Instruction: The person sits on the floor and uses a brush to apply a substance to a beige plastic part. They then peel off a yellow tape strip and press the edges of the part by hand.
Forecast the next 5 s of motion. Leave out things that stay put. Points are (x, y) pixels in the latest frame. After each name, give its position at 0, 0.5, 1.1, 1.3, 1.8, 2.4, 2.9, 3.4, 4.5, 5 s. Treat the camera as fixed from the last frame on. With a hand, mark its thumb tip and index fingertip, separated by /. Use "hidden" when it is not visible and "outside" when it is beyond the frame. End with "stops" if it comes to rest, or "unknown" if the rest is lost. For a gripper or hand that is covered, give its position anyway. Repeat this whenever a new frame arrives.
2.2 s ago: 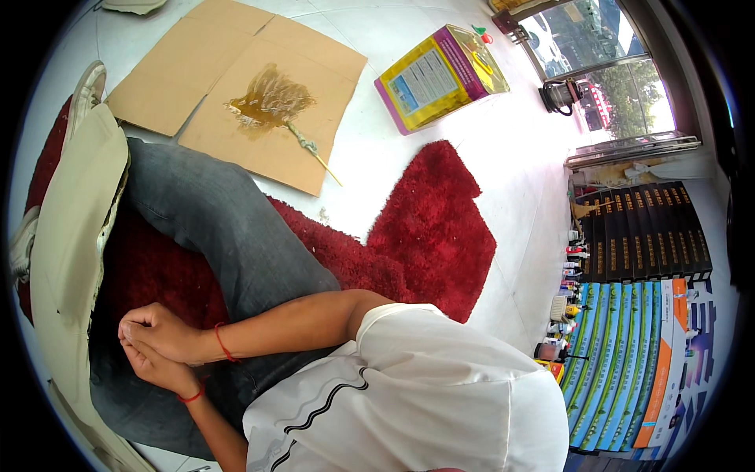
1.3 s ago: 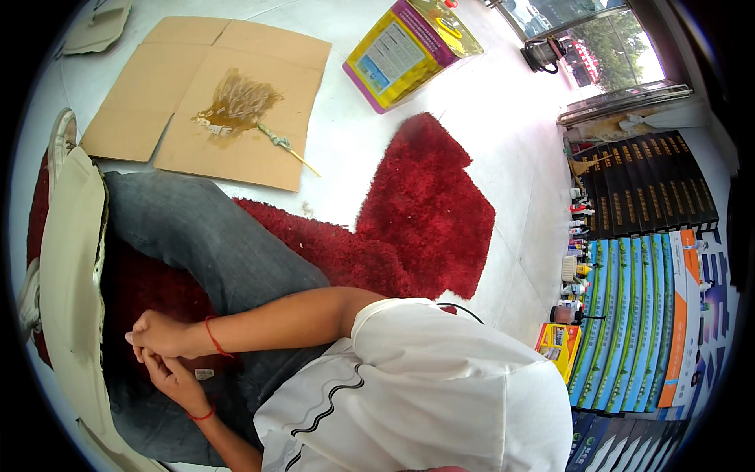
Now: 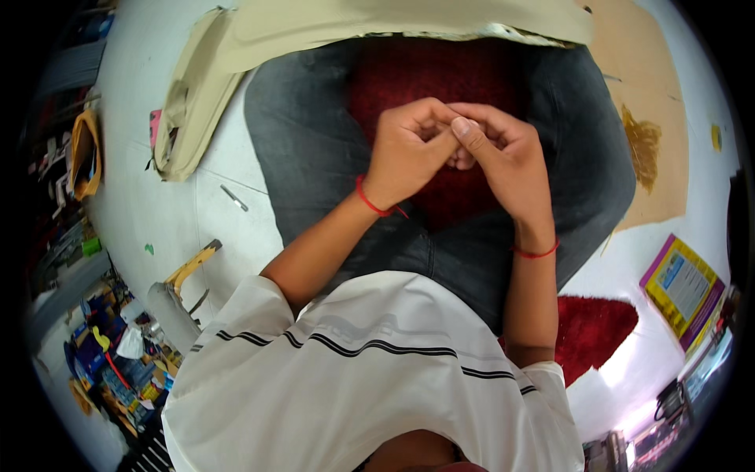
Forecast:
left hand: (462, 120)/(460, 125) (448, 154)/(432, 143) (466, 148)/(469, 127) (494, 201)/(507, 196) (480, 210)/(475, 208) (481, 215)/(500, 171) (460, 212)/(450, 198) (414, 142)/(413, 179) (420, 105)/(413, 148) (449, 119)/(444, 154)
right hand: (463, 118)/(448, 109) (456, 145)/(437, 151) (485, 114)/(464, 116) (519, 100)/(496, 113) (492, 122)/(446, 130) (514, 151)/(453, 176) (494, 153)/(463, 201) (479, 147)/(494, 102) (471, 159)/(462, 143) (446, 117)/(435, 124)

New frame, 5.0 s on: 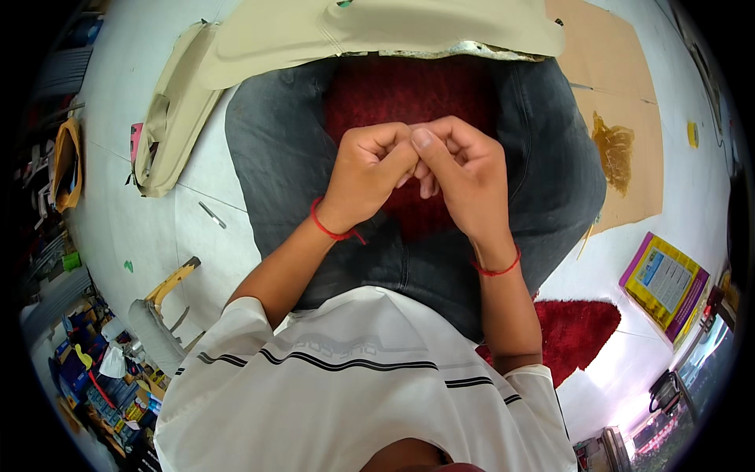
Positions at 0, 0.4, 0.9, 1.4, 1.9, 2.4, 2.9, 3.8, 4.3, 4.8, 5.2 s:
left hand: (421, 136)/(417, 170) (439, 150)/(439, 180) (447, 177)/(439, 185) (422, 253)/(442, 245) (426, 305)/(436, 303) (429, 274)/(442, 269) (447, 232)/(454, 226) (417, 214)/(421, 152) (425, 247)/(450, 214) (410, 164)/(423, 157) (403, 139)/(410, 177)
right hand: (418, 135)/(408, 141) (433, 153)/(423, 142) (449, 119)/(447, 96) (363, 253)/(366, 230) (344, 312)/(348, 275) (336, 315)/(342, 259) (427, 187)/(404, 165) (368, 213)/(363, 145) (367, 254)/(402, 169) (398, 144)/(419, 111) (392, 158)/(396, 135)

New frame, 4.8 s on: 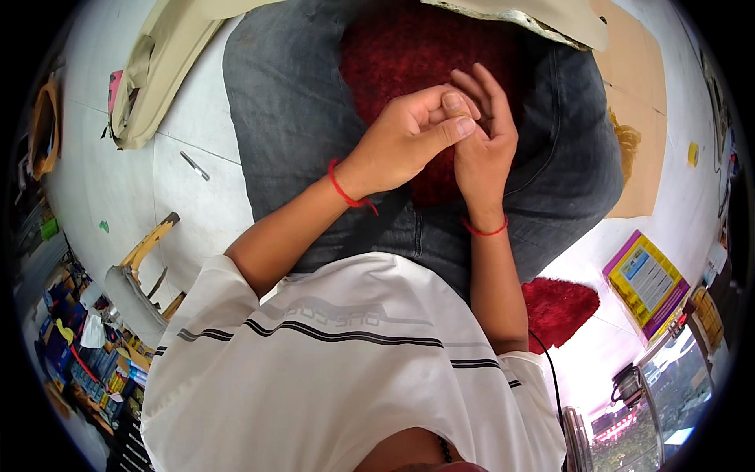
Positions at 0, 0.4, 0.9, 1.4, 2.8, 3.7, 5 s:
left hand: (467, 124)/(477, 118) (457, 94)/(456, 138) (457, 98)/(467, 128) (477, 155)/(483, 139) (482, 61)/(540, 95) (496, 92)/(503, 77) (480, 96)/(500, 111)
right hand: (447, 98)/(471, 67) (437, 112)/(446, 87) (436, 116)/(448, 83) (426, 121)/(451, 81) (485, 155)/(508, 115) (514, 104)/(491, 81) (543, 115)/(570, 87)

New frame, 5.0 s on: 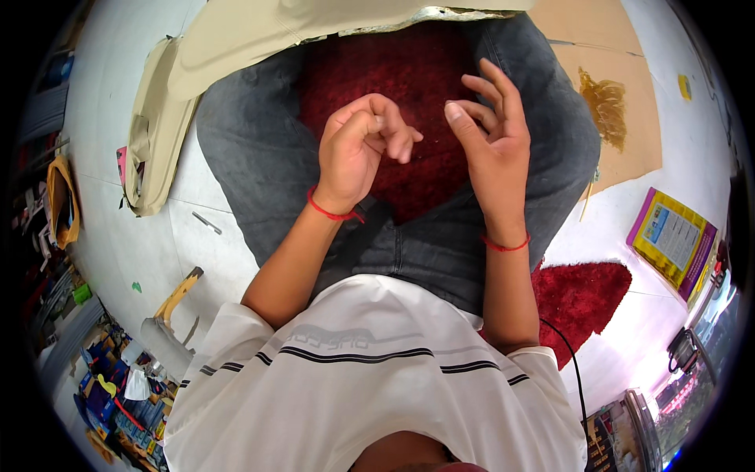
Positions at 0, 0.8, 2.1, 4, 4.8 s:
left hand: (385, 115)/(407, 121) (430, 107)/(432, 64) (410, 77)/(442, 77) unknown
right hand: (453, 107)/(481, 67) (422, 121)/(417, 77) (236, 297)/(209, 253) (420, 59)/(419, 52) (430, 34)/(427, 25)

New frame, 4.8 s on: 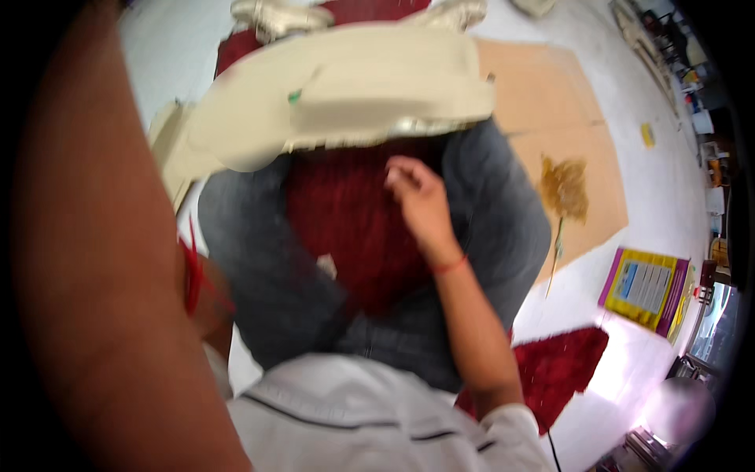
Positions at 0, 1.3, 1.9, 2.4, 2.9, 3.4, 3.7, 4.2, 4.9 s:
beige upholstered car door panel: (336, 94) (341, 122) (367, 111) (387, 77) outside (343, 23) (341, 15) outside outside
crumpled green tape strip: (295, 96) (295, 96) (295, 96) (295, 96) (259, 83) (289, 240) (491, 238) (646, 259) (646, 259)
right hand: (409, 172)/(407, 162) (383, 162)/(372, 160) (388, 154)/(379, 149) (396, 109)/(383, 102) (277, 57)/(297, 26) (271, 330)/(283, 316) (533, 297)/(534, 283) (614, 215)/(631, 207) (512, 161)/(553, 75)

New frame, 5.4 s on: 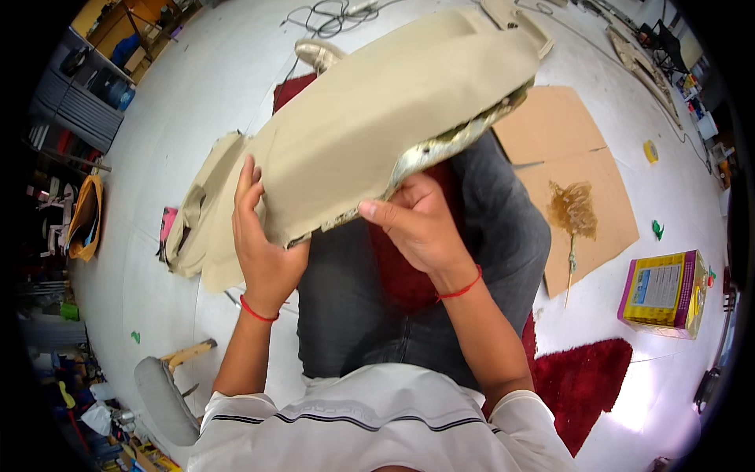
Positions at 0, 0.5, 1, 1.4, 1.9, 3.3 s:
beige upholstered car door panel: (372, 130) (281, 276) (275, 269) (274, 242) (319, 216) (296, 249)
left hand: (305, 218)/(268, 178) (270, 300)/(253, 251) (297, 290)/(275, 240) (306, 257)/(286, 247) (306, 251)/(305, 253) (329, 257)/(334, 221)
right hand: (364, 206)/(354, 169) (293, 345)/(283, 328) (340, 266)/(321, 252) (324, 256)/(315, 246) (359, 260)/(347, 249) (359, 234)/(354, 243)

